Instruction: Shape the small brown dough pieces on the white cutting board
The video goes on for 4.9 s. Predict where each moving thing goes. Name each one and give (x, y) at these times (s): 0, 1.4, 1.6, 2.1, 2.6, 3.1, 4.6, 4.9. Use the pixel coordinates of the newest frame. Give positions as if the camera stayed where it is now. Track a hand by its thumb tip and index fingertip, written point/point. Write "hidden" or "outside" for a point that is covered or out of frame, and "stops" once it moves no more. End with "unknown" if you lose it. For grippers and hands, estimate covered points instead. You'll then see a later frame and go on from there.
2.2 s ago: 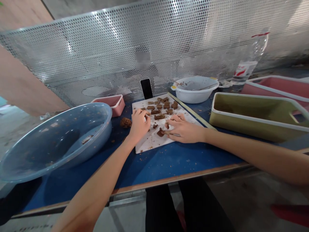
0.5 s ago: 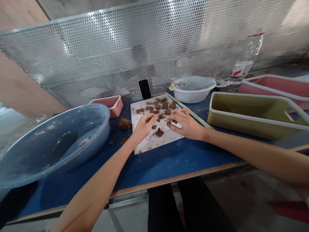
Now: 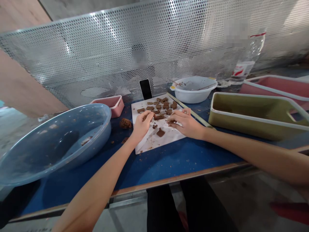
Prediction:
small brown dough piece: (171, 122) (172, 128) (172, 128) (172, 127) (168, 125) (168, 124) (172, 125) (172, 126)
left hand: (154, 113)/(154, 119) (153, 113)/(154, 119) (153, 114)/(154, 120) (172, 129)/(165, 135) (171, 125)/(167, 130) (171, 124)/(166, 130) (150, 113)/(150, 119) (151, 114)/(150, 119)
right hand: (168, 123)/(169, 125) (168, 125)/(171, 130) (167, 128)/(171, 131) (167, 133)/(172, 129) (168, 128)/(167, 123) (169, 125)/(167, 123) (169, 124)/(171, 127) (169, 125)/(173, 129)

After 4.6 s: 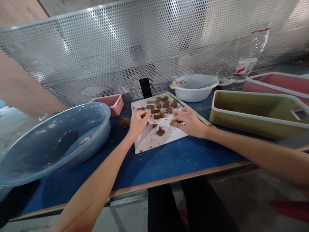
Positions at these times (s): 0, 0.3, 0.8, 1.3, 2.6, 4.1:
left hand: (150, 112)/(150, 117) (150, 113)/(150, 118) (160, 115)/(157, 121) (170, 120)/(167, 127) (168, 119)/(169, 125) (154, 114)/(156, 110)
right hand: (170, 123)/(172, 126) (170, 124)/(173, 128) (169, 125)/(170, 125) (169, 123)/(166, 119) (171, 118)/(169, 118) (170, 123)/(168, 124)

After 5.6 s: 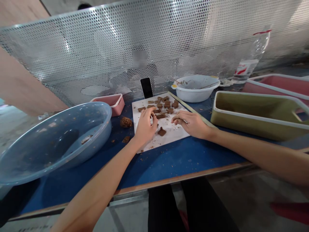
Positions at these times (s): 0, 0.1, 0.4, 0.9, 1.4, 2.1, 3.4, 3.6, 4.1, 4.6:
left hand: (155, 116)/(157, 110) (155, 115)/(157, 109) (156, 115)/(157, 110) (157, 115)/(160, 112) (171, 117)/(168, 125) (175, 123)/(170, 129) (173, 119)/(164, 130) (169, 115)/(165, 125) (160, 119)/(162, 120) (155, 114)/(159, 113)
right hand: (174, 120)/(171, 124) (173, 121)/(171, 123) (171, 125)/(168, 125) (172, 123)/(167, 108) (172, 123)/(170, 106) (170, 126)/(167, 121) (171, 123)/(167, 120) (173, 121)/(170, 120) (176, 119)/(177, 121) (172, 122)/(174, 123)

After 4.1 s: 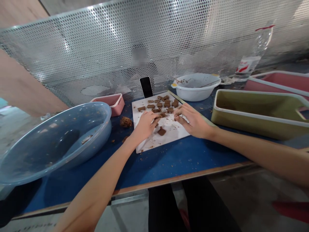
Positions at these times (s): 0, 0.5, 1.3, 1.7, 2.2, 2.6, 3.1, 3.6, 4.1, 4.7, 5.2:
left hand: (160, 119)/(162, 120) (155, 114)/(159, 113) (173, 120)/(171, 126) (171, 120)/(169, 125) (171, 120)/(168, 127) (171, 120)/(167, 127) (164, 115)/(161, 121) (155, 113)/(153, 120) (156, 118)/(156, 120) (154, 120)/(156, 119) (159, 119)/(162, 119)
right hand: (175, 118)/(176, 121) (172, 122)/(174, 123) (171, 125)/(170, 120) (171, 124)/(169, 122) (172, 123)/(169, 121) (172, 121)/(171, 121) (174, 113)/(178, 121) (170, 121)/(171, 124) (170, 123)/(171, 123) (170, 123)/(171, 124) (169, 126)/(173, 123)

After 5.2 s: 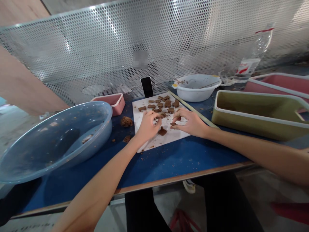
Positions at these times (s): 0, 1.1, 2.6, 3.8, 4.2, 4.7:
left hand: (160, 119)/(163, 119) (174, 122)/(169, 127) (171, 118)/(172, 124) unknown
right hand: (170, 126)/(174, 123) (170, 128)/(170, 121) (174, 123)/(168, 118) (173, 122)/(184, 127) (174, 121)/(171, 119) (173, 119)/(174, 123)

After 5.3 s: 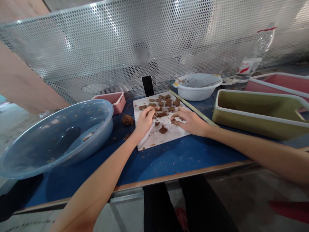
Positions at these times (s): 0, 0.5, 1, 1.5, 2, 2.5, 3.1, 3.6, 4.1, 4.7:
small brown dough piece: (173, 120) (174, 121) (174, 120) (174, 115) (170, 124) (169, 125) (168, 127) (169, 127) (170, 124) hidden
left hand: (156, 110)/(159, 111) (156, 110)/(159, 112) (155, 111)/(159, 112) (153, 110)/(157, 111) (153, 111)/(158, 112) (153, 112)/(158, 113) (153, 113)/(158, 113) (154, 112)/(158, 113) (153, 112)/(157, 111) (158, 129)/(166, 135)
right hand: (172, 121)/(173, 122) (172, 121)/(172, 123) (171, 124)/(169, 119) (169, 119)/(168, 116) (168, 127)/(165, 126) (168, 127)/(165, 128) (168, 128)/(166, 130) (167, 129)/(166, 131) (171, 126)/(166, 126) (173, 132)/(168, 132)

